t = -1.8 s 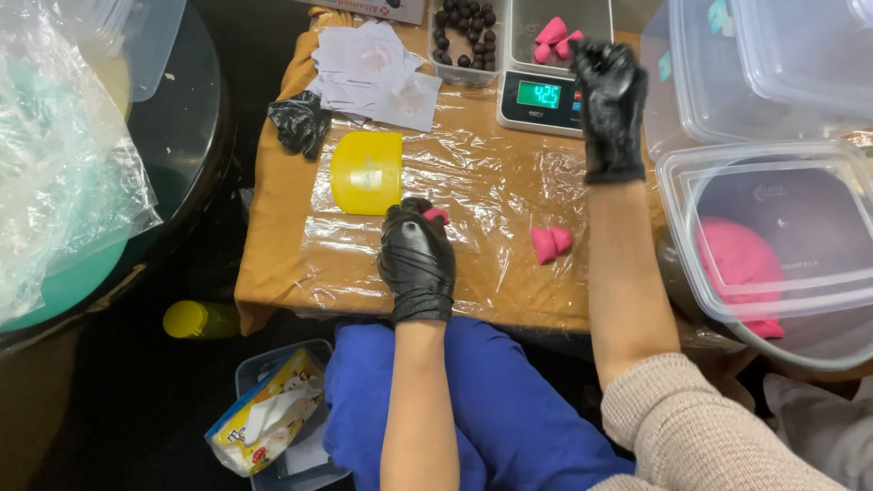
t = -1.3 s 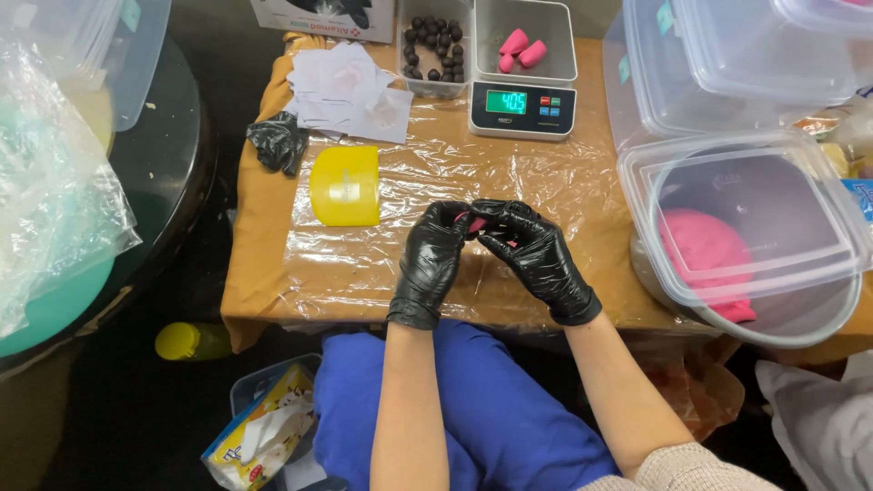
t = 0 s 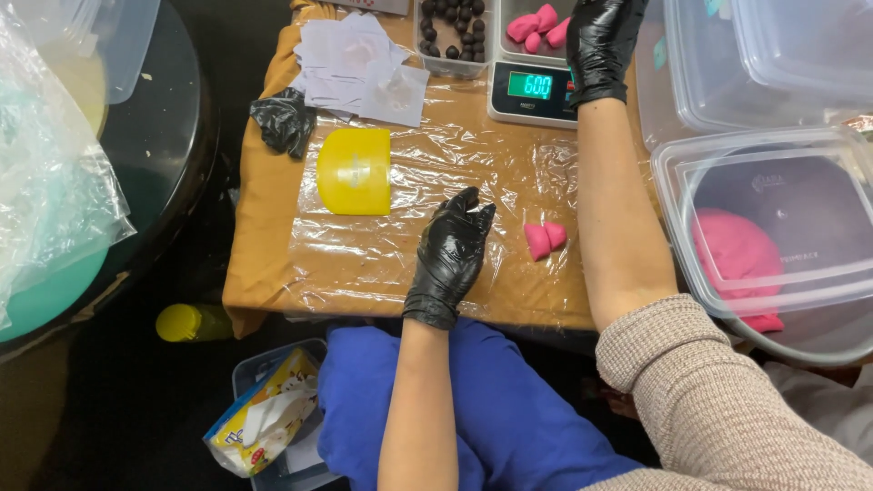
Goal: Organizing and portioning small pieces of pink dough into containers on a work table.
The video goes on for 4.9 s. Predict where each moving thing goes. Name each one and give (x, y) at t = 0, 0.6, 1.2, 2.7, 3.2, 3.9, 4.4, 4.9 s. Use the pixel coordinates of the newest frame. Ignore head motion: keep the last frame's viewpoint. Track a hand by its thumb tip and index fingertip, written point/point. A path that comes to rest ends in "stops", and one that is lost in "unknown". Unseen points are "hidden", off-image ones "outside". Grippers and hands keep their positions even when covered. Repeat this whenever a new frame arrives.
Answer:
pink dough lump: (522, 27) (520, 28) (510, 30) (439, 186) (446, 182) (482, 205) (481, 211) (464, 194)
tiny pink dough bit: hidden hidden hidden hidden hidden hidden (509, 210) (563, 40)
left hand: (489, 209)/(479, 188) (488, 210)/(477, 188) (470, 195)/(453, 171) (452, 178)/(435, 159) (461, 181)/(441, 164) (505, 194)/(494, 188) (498, 201)/(494, 197) (471, 184)/(471, 181)
right hand: (566, 20)/(544, 13) (549, 8)/(552, 2) (499, 27)/(505, 30) outside/(541, 12) (598, 105)/(595, 87) (493, 210)/(499, 193) (506, 183)/(512, 170) (567, 41)/(564, 30)

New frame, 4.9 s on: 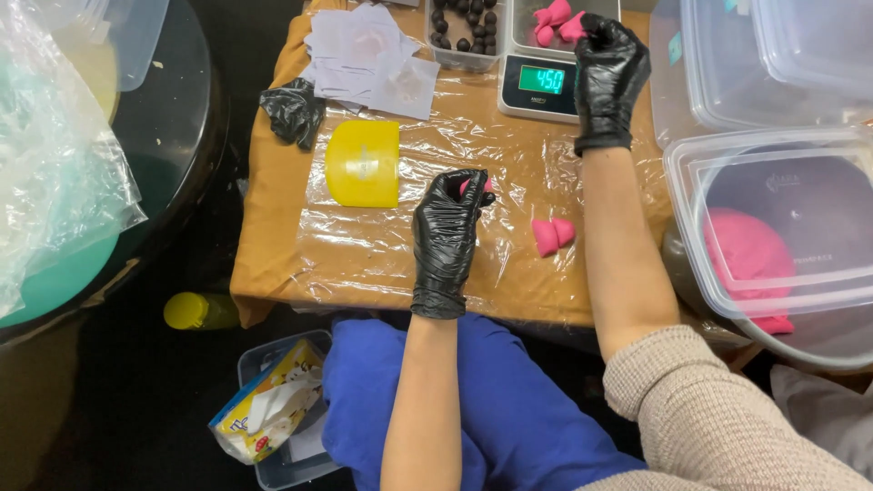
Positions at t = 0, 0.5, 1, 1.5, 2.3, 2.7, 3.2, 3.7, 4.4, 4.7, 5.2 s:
pink dough lump: (476, 187) (475, 182) (479, 184) (501, 193) (479, 184) (490, 182) (488, 180) (510, 205) (474, 189) (476, 185) (479, 182)
tiny pink dough bit: (580, 33) (559, 40) stops
tiny pink dough bit: hidden hidden hidden hidden (557, 68) (532, 29) (526, 34) stops
tiny pink dough bit: hidden hidden hidden hidden hidden hidden hidden hidden (544, 135) (556, 26) (535, 41)
left hand: (483, 177)/(483, 173) (494, 180)/(478, 165) (498, 182)/(493, 178) (517, 189)/(506, 183) (502, 181)/(501, 180) (498, 175)/(497, 174) (493, 173)/(487, 167) (513, 185)/(503, 177) (498, 186)/(499, 183) (491, 179)/(492, 175) (480, 178)/(480, 170)
right hand: (583, 34)/(579, 23) (624, 28)/(623, 21) (552, 150)/(559, 122) (512, 198)/(516, 187) (563, 70)/(561, 66) (552, 5)/(550, 10) (600, 155)/(591, 144) (509, 208)/(514, 187) (541, 126)/(545, 120) (564, 20)/(561, 19) (577, 4)/(568, 0)

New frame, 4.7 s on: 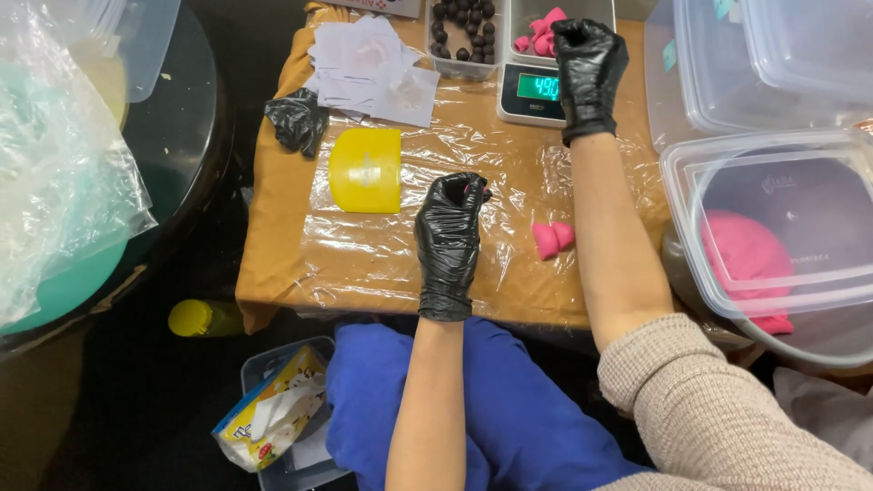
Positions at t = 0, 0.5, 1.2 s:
tiny pink dough bit: (551, 37) (531, 51) (531, 51)
right hand: (559, 31)/(556, 30) (571, 16)/(562, 12) (592, 7)/(585, 22)

